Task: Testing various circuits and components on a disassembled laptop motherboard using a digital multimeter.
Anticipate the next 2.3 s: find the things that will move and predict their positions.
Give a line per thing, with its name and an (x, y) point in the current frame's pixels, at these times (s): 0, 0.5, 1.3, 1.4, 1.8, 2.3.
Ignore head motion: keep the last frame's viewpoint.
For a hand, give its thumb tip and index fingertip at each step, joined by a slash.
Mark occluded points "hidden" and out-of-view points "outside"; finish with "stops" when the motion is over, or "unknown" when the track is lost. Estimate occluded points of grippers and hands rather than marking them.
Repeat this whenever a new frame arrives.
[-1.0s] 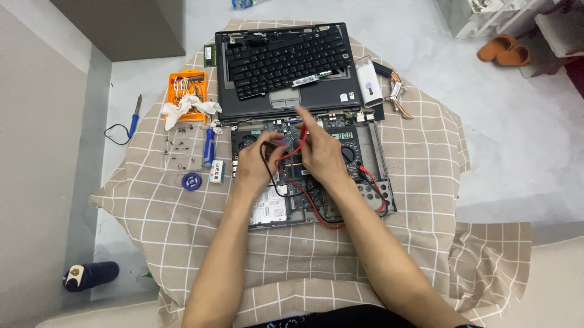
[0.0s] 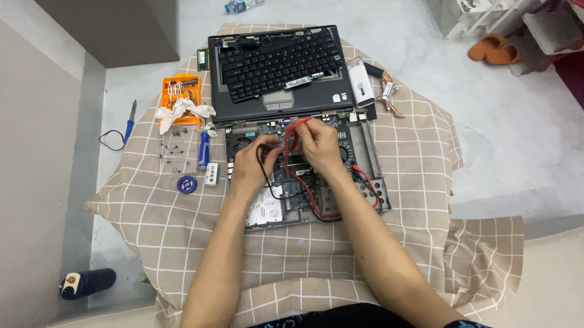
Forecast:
red multimeter probe with lead: (296, 139) (294, 137) (296, 145) (297, 145) (291, 156) (301, 147)
left hand: (280, 147)/(279, 142) (274, 142)/(274, 141) (278, 143)/(278, 143) (279, 143)/(279, 144) (279, 144)/(280, 145) (271, 138)/(271, 138)
right hand: (294, 121)/(289, 136) (295, 119)/(286, 133) (296, 121)/(288, 140) (298, 123)/(290, 141) (295, 142)/(290, 155) (322, 128)/(308, 144)

